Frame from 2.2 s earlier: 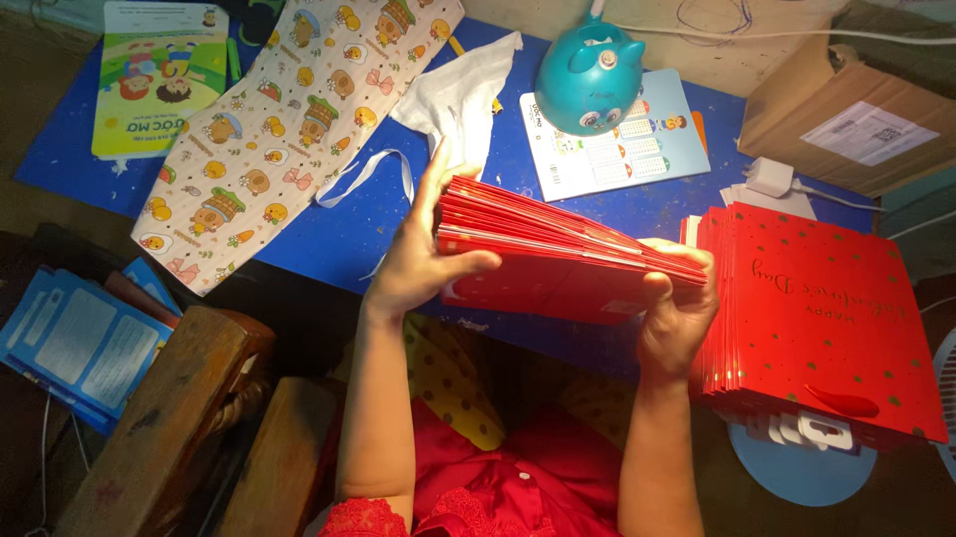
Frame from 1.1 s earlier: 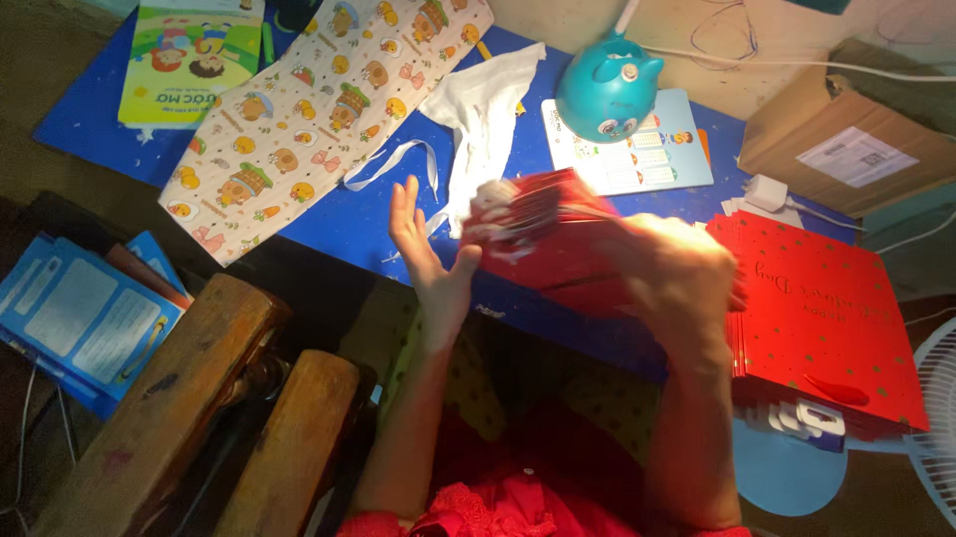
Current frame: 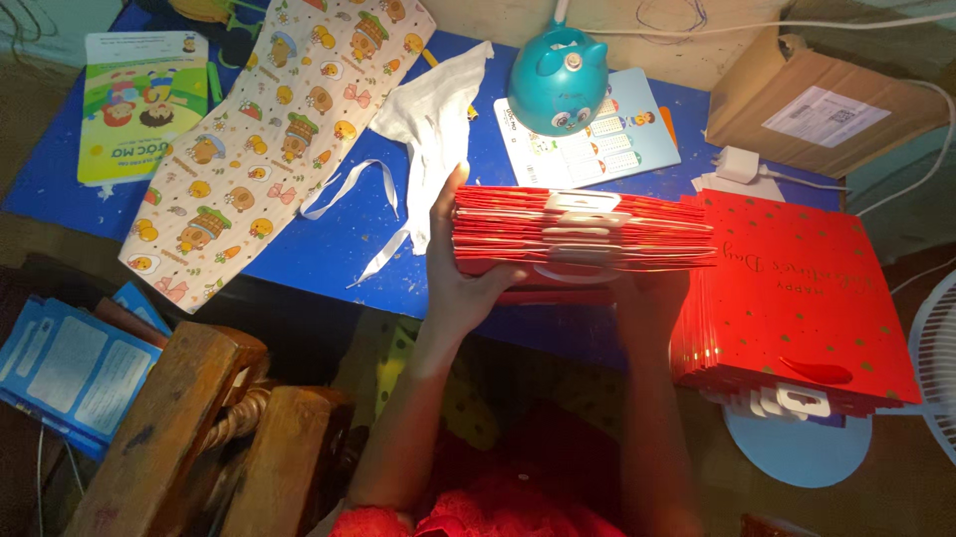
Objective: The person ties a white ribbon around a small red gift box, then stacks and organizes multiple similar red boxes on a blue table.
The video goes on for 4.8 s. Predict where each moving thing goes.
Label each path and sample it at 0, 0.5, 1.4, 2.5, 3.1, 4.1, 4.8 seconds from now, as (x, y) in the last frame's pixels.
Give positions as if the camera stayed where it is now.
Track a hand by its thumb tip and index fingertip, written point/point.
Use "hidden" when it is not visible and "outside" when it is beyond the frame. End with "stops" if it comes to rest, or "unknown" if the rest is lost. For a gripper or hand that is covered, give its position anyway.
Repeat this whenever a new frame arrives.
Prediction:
stack of red gift bags: (575, 242) (566, 247) (555, 274) (558, 257) (566, 254) (579, 245) (582, 248)
left hand: (532, 273)/(462, 174) (519, 259)/(487, 211) (508, 271)/(492, 246) (507, 262)/(492, 217) (506, 254)/(492, 228) (512, 251)/(495, 226) (517, 257)/(503, 232)
right hand: (611, 259)/(635, 226) (589, 272)/(616, 239) (602, 277)/(627, 263) (586, 278)/(613, 257) (611, 316)/(600, 292) (539, 295)/(548, 298) (573, 299)/(580, 295)

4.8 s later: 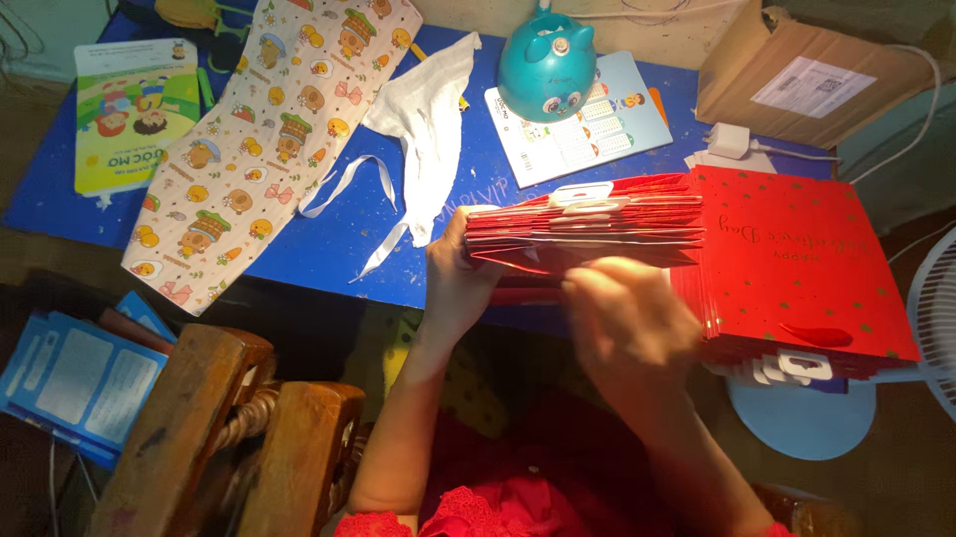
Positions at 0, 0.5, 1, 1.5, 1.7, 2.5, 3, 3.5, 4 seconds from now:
right hand: (574, 279)/(580, 274) (609, 273)/(619, 249) (608, 275)/(628, 263) (616, 261)/(625, 271) (617, 259)/(625, 276) (608, 274)/(621, 252) (612, 278)/(600, 254) (624, 276)/(615, 274) (625, 258)/(613, 258)

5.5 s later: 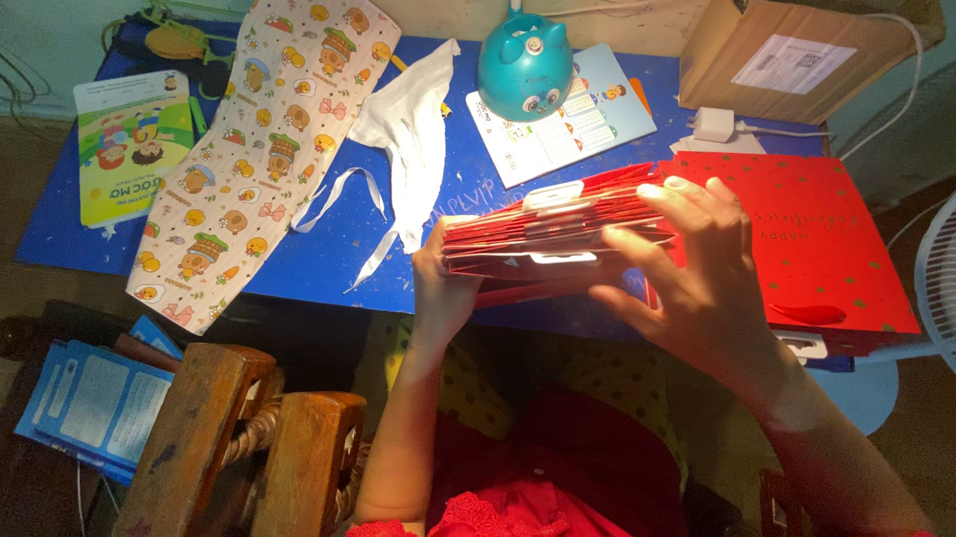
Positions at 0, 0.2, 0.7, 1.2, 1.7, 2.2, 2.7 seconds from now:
stack of red gift bags: (556, 236) (543, 235) (477, 265) (774, 182) (739, 231) (750, 240) (721, 237)
left hand: (493, 246)/(480, 230) (482, 243)/(472, 226) (450, 263)/(449, 238) (672, 207)/(709, 176) (650, 277)/(702, 257) (691, 258)/(634, 178) (655, 271)/(616, 232)
right hand: (596, 289)/(615, 229) (578, 275)/(619, 172) (551, 243)/(545, 232) (828, 264)/(866, 228) (781, 380)/(768, 319) (851, 281)/(830, 254) (791, 291)/(762, 288)

